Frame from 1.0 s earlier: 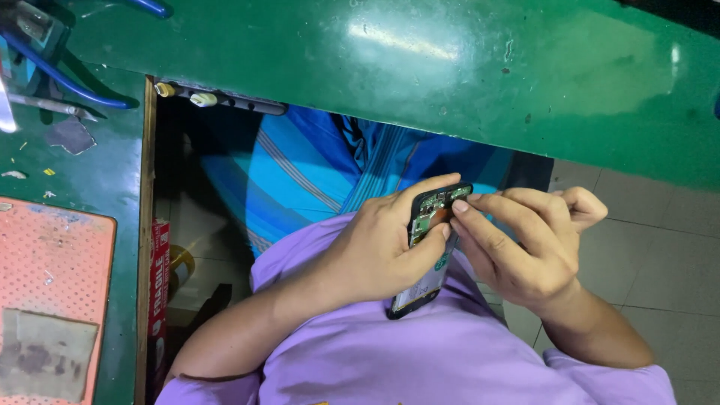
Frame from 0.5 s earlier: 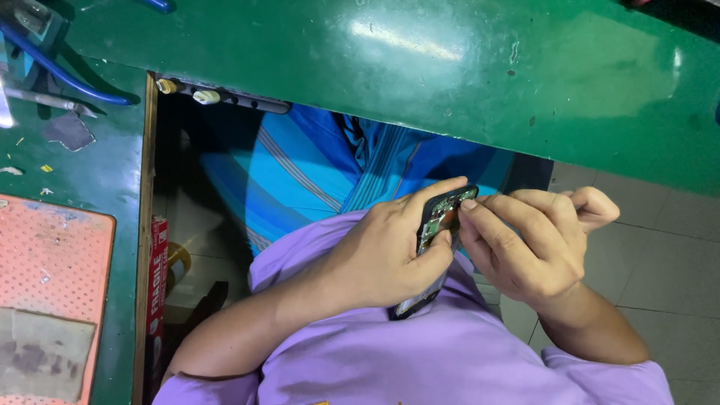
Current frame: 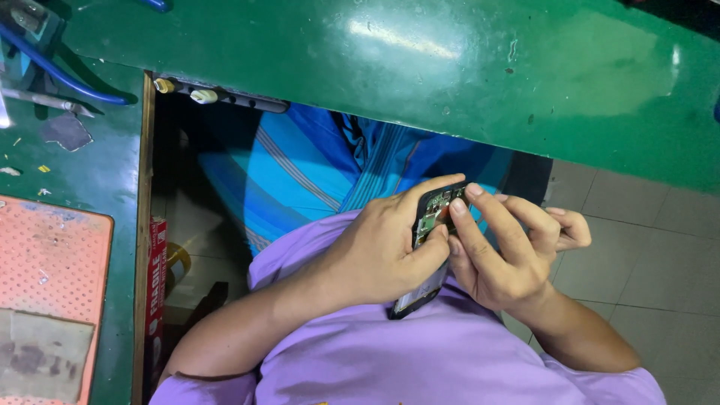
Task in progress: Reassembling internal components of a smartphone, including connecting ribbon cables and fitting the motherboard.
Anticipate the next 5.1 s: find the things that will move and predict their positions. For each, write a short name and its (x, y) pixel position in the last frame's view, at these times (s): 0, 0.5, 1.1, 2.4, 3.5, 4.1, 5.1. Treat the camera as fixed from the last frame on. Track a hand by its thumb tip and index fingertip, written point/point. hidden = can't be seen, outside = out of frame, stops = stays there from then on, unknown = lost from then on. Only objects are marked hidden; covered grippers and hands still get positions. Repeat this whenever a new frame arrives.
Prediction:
opened black smartphone: (429, 250) (430, 255) (428, 252) (466, 276) (460, 273) (459, 276) (453, 274)
left hand: (442, 233)/(461, 176) (440, 237)/(462, 185) (441, 233)/(463, 184) (412, 260)/(414, 243) (408, 260)/(407, 242) (411, 260)/(405, 244) (402, 262)/(411, 253)
right hand: (454, 237)/(454, 207) (462, 240)/(452, 213) (472, 227)/(456, 204) (458, 321)/(431, 243) (455, 320)/(423, 245) (456, 319)/(417, 250) (453, 322)/(417, 248)

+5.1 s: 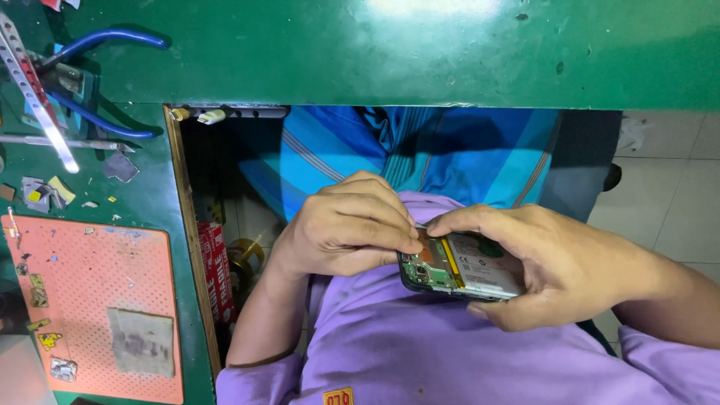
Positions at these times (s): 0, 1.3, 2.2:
right hand: (477, 312)/(431, 238) (470, 312)/(421, 242) (475, 308)/(419, 245)

